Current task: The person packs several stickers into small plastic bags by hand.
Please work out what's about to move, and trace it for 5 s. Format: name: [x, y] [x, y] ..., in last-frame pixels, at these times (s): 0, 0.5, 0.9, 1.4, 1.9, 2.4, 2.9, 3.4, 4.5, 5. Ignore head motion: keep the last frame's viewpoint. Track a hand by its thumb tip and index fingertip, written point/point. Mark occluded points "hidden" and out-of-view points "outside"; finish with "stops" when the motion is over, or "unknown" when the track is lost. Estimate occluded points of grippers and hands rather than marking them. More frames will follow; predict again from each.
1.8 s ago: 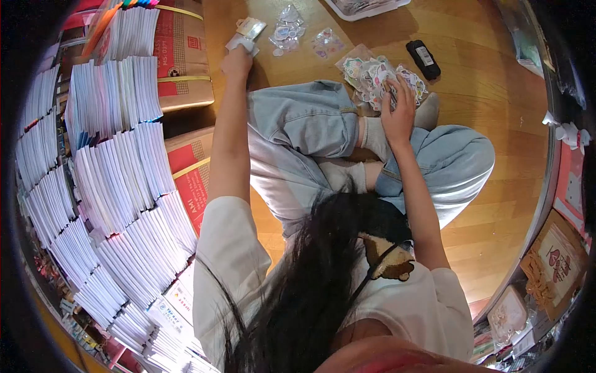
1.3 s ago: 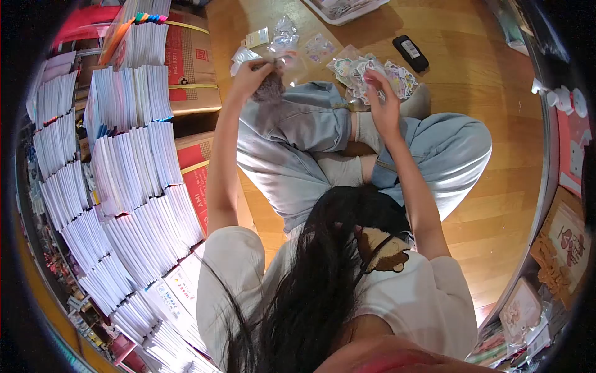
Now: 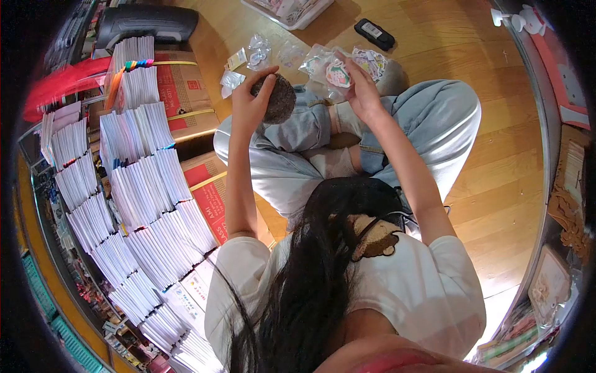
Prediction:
gray cloth: [277, 98] [278, 97] [284, 90] [329, 59] [338, 56] [338, 69] [344, 70] [341, 72] [287, 83] [304, 89]
clear packet of pink and green stickers: [332, 70] [330, 63] [332, 63] [341, 68] [345, 67] [348, 71] [335, 66] [323, 61] [334, 65] [332, 63]
left hand: [272, 77]/[275, 71] [273, 77]/[276, 70] [273, 71]/[271, 57] [327, 39]/[328, 31] [337, 36]/[337, 35] [335, 49]/[335, 45] [344, 60]/[344, 47] [342, 71]/[338, 57] [271, 65]/[276, 70] [308, 71]/[305, 74]
right hand: [350, 60]/[336, 55] [344, 63]/[336, 58] [347, 68]/[341, 60] [346, 72]/[329, 64] [356, 65]/[332, 59] [356, 70]/[324, 67] [369, 66]/[335, 62] [365, 68]/[333, 65] [342, 64]/[338, 54] [324, 85]/[313, 63]

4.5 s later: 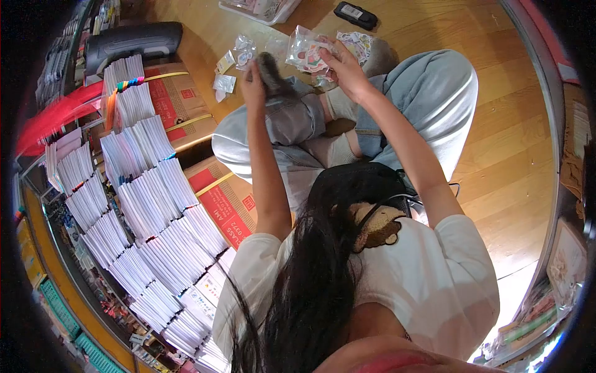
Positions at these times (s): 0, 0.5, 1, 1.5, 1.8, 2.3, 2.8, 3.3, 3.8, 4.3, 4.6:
gray cloth: [274, 77] [288, 81] [295, 67] [326, 54] [319, 43] [324, 43] [331, 50] [242, 74] [284, 80] [337, 97] [340, 96]
clear packet of pink and green stickers: [311, 52] [306, 50] [316, 53] [298, 50] [295, 51] [290, 53] [288, 56] [298, 68] [211, 112] stops
left hand: [255, 63]/[262, 66] [288, 62]/[287, 66] [292, 64]/[285, 55] [327, 58]/[324, 42] [312, 30]/[309, 21] [316, 33]/[314, 23] [327, 41]/[328, 30] [229, 70]/[228, 68] [256, 74]/[286, 59] [230, 80]/[214, 74] [223, 76]/[218, 78]
right hand: [321, 50]/[316, 41] [307, 74]/[290, 54] [326, 53]/[317, 50] [340, 49]/[320, 46] [332, 54]/[310, 53] [336, 50]/[317, 44] [339, 47]/[322, 43] [327, 59]/[330, 38] [280, 89]/[277, 58] [334, 90]/[336, 73] [336, 87]/[338, 70]

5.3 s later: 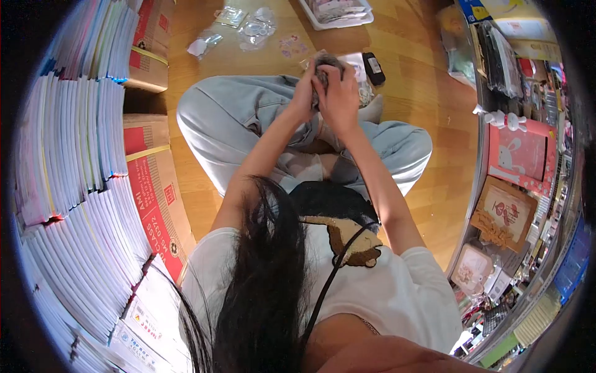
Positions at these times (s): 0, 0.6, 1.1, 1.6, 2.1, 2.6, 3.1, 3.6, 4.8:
gray cloth: [325, 73] [326, 73] [329, 79] [330, 79] [333, 83] [334, 80] [366, 62] [342, 97] [322, 78]
sticker packet with rectangular white card: hidden hidden hidden hidden hidden hidden [342, 77] [328, 76] [311, 63]
left hand: [310, 61]/[331, 67] [312, 66]/[329, 70] [313, 67]/[327, 68] [313, 71]/[331, 74] [317, 75]/[338, 80] [315, 71]/[338, 74] [331, 82]/[333, 76] [331, 73]/[319, 65] [310, 67]/[334, 70]
right hand: [320, 78]/[328, 65] [320, 75]/[327, 68] [324, 78]/[333, 71] [329, 77]/[339, 69] [330, 85]/[337, 66] [329, 84]/[336, 69] [359, 63]/[367, 65] [355, 76]/[350, 69] [316, 79]/[321, 65]

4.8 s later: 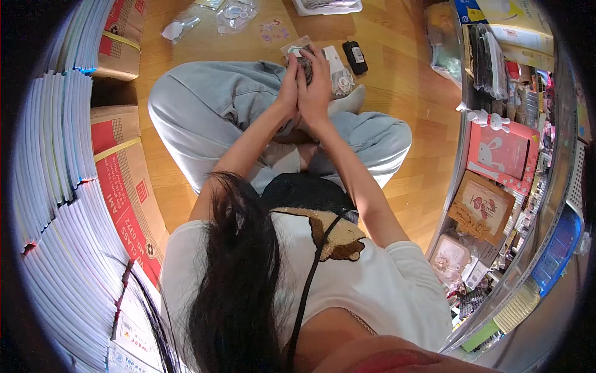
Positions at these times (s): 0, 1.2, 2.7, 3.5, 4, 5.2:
gray cloth: [306, 67] [355, 97] [367, 93] [316, 70] [321, 60] [334, 49]
sticker packet with rectangular white card: [298, 51] [326, 48] [315, 52] stops
clear packet of scalloped pastel stickers: [177, 29] [177, 29] [284, 31] hidden hidden [325, 77]
left hand: [294, 55]/[320, 59] [319, 54]/[322, 46] [257, 19]/[282, 14] [301, 48]/[324, 57] [302, 47]/[323, 54] [310, 56]/[328, 60]
right hand: [300, 67]/[307, 52] [355, 80]/[356, 78] [379, 79]/[378, 75] [318, 64]/[325, 47] [328, 49]/[333, 38] [339, 43]/[341, 29]

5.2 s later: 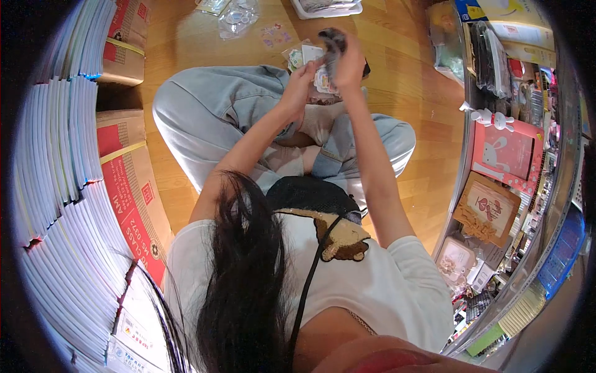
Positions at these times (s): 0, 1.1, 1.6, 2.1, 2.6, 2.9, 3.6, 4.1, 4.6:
gray cloth: [333, 51] [312, 67] [329, 77] [308, 85] [307, 63] [331, 71] [339, 59] [345, 63] [358, 77]
clear packet of scalloped pastel stickers: [325, 80] hidden [313, 47] [333, 62] [358, 66] [353, 71] [340, 86] [348, 84] [354, 90]
left hand: [310, 59]/[328, 62] [299, 55]/[322, 62] [320, 58]/[310, 35] [337, 87]/[315, 38] [311, 64]/[301, 35] [332, 63]/[329, 33] [342, 52]/[342, 36] [347, 57]/[343, 38] [352, 83]/[372, 70]
right hand: [338, 46]/[339, 32] [311, 61]/[313, 41] [345, 58]/[352, 53] [351, 64]/[333, 59] [374, 67]/[363, 57] [338, 78]/[318, 66] [354, 84]/[336, 66] [363, 88]/[339, 71] [364, 91]/[348, 74]

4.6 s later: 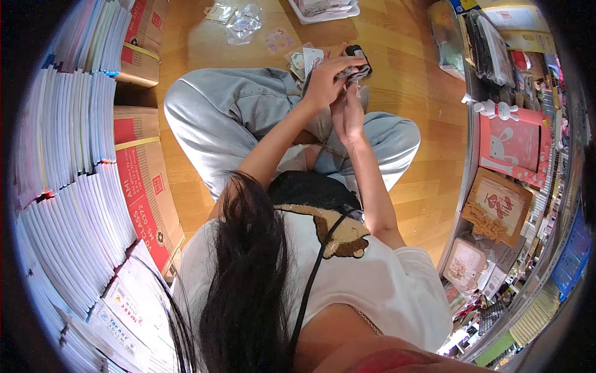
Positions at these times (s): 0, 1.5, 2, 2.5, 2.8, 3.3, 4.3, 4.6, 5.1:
gray cloth: [350, 71] [342, 114] [349, 102] [353, 58] [369, 78] [373, 84] [402, 92] [409, 100] [377, 87]
clear packet of scalloped pastel stickers: [348, 84] [339, 75] [339, 75] hidden hidden hidden hidden hidden hidden
clear packet of white-backed stickers: [243, 26] [245, 24] [252, 27] [317, 41] [383, 67] [386, 73] [387, 98] [378, 83] [386, 82]
left hand: [345, 77]/[362, 62] [260, 33]/[240, 20] [231, 26]/[240, 21] [329, 68]/[344, 64] [357, 70]/[365, 63] [361, 70]/[361, 65] [374, 81]/[372, 63] [360, 68]/[353, 53] [377, 89]/[375, 75]
right hand: [356, 83]/[342, 69] [357, 106]/[357, 87] [374, 92]/[368, 84] [356, 55]/[365, 52] [369, 80]/[371, 80] [372, 85]/[376, 85] [405, 89]/[411, 88] [415, 99]/[420, 99] [382, 82]/[385, 78]

